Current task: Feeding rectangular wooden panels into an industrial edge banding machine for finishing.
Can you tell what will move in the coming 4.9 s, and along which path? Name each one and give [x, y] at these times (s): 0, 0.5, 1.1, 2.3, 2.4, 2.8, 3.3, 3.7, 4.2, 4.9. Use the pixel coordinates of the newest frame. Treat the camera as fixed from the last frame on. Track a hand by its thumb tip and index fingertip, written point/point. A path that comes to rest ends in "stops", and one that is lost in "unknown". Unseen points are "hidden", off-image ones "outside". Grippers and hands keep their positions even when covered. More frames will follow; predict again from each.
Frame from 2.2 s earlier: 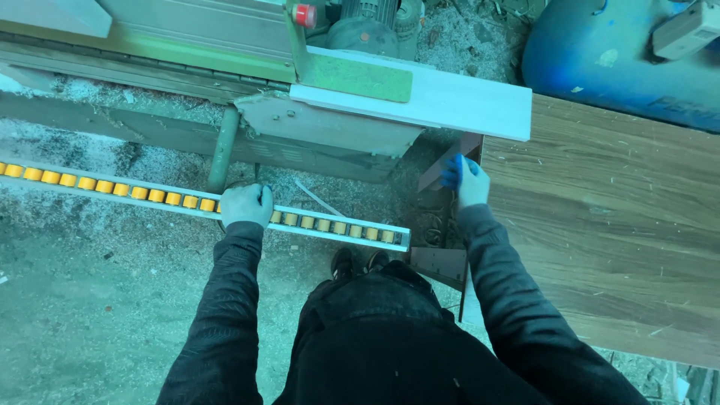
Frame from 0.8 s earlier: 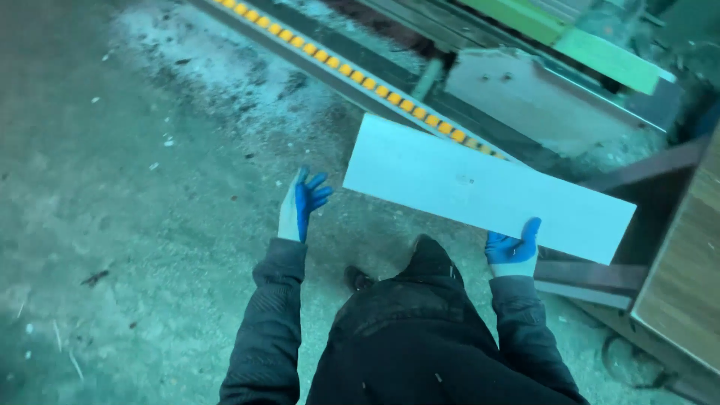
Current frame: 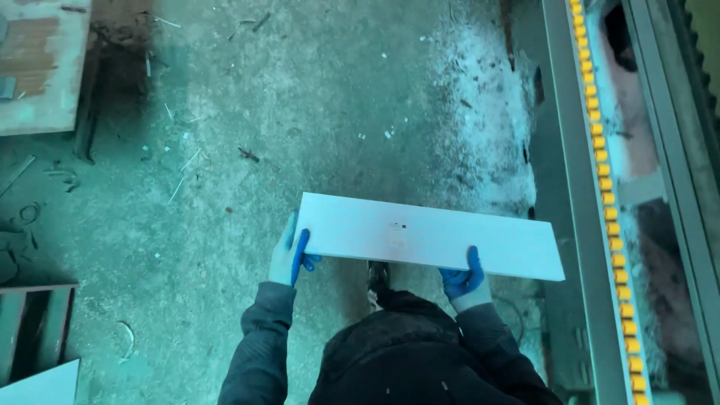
white rectangular wooden panel: [429, 235] [387, 85] outside outside outside outside outside outside outside outside
left hand: [306, 229]/[296, 215] [311, 133]/[313, 134] outside outside outside outside outside outside outside outside
right hand: [476, 236]/[463, 242] [416, 60]/[408, 70] outside outside outside outside outside outside outside outside

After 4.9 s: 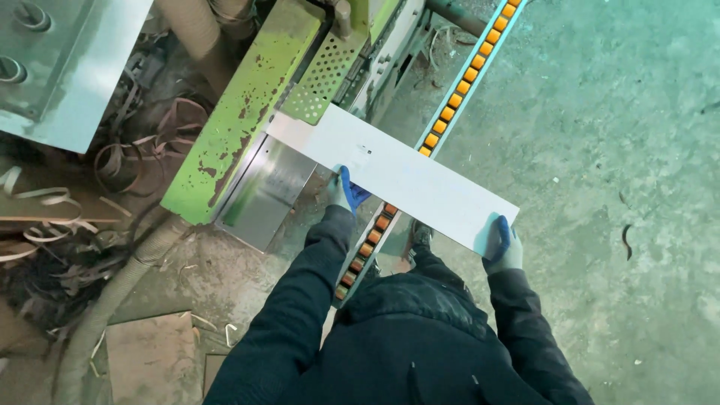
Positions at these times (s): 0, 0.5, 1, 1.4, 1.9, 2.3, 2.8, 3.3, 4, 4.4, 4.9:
white rectangular wooden panel: [394, 174] [398, 160] [413, 143] [421, 125] [428, 104] [442, 60] [472, 3] outside outside stops
left hand: [344, 161]/[341, 165] [346, 148]/[344, 148] [357, 147]/[357, 142] [360, 114]/[375, 122] [379, 80]/[375, 82] [391, 81]/[389, 88] [453, 102]/[430, 74] [478, 61]/[461, 33] [484, 41]/[470, 1] outside outside
right hand: [505, 219]/[505, 219] [502, 196]/[506, 202] [518, 175]/[515, 186] [526, 153]/[525, 165] [530, 134]/[534, 142] [546, 97]/[545, 105] [567, 69]/[586, 66] outside [687, 113]/[682, 138] [626, 130]/[627, 144] outside

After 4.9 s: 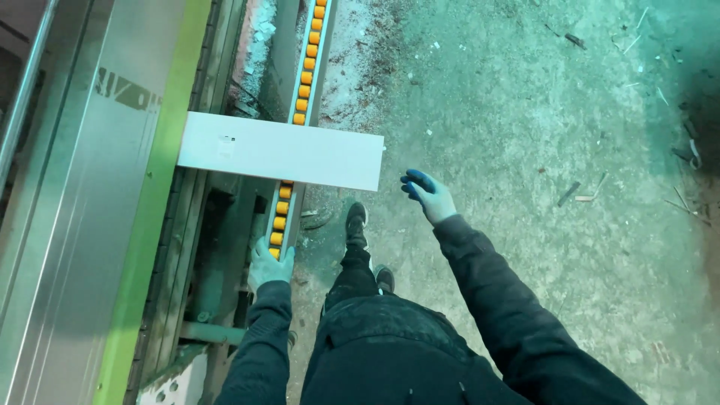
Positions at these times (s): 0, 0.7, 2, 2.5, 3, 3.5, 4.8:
left hand: [295, 249]/[263, 238] [314, 139]/[291, 131] [333, 16]/[308, 11] outside outside outside outside
right hand: [406, 183]/[407, 170] [384, 101]/[392, 94] outside outside outside outside outside

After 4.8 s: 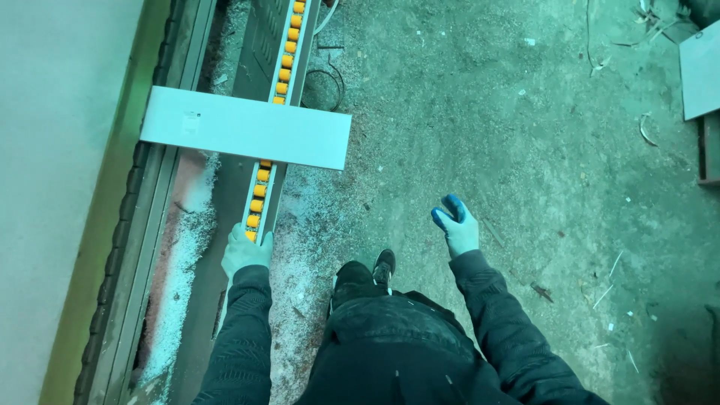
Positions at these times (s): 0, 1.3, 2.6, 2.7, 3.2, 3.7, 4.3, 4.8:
white rectangular wooden panel: [233, 127] [233, 127] [233, 127] [233, 127] outside outside outside outside
left hand: [270, 234]/[240, 227] [302, 99]/[274, 91] outside outside outside outside outside outside/[422, 12]
right hand: [433, 209]/[452, 194] [427, 59]/[428, 60] outside outside outside outside outside outside

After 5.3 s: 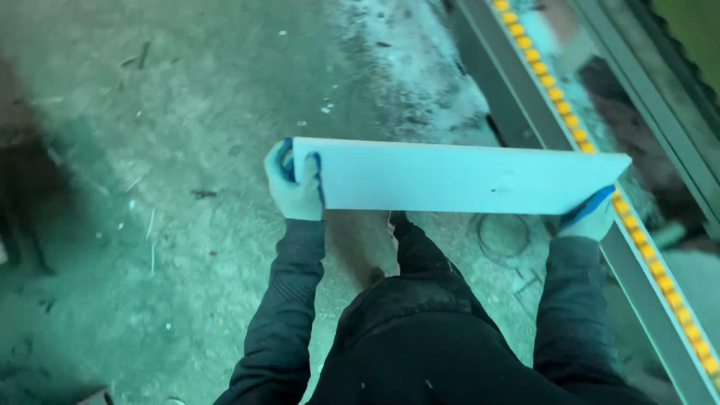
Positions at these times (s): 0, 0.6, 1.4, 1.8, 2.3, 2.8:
white rectangular wooden panel: [450, 178] outside outside outside outside outside
left hand: [311, 155]/[285, 143] outside outside outside outside outside
right hand: [610, 186]/[607, 177] outside outside outside outside outside

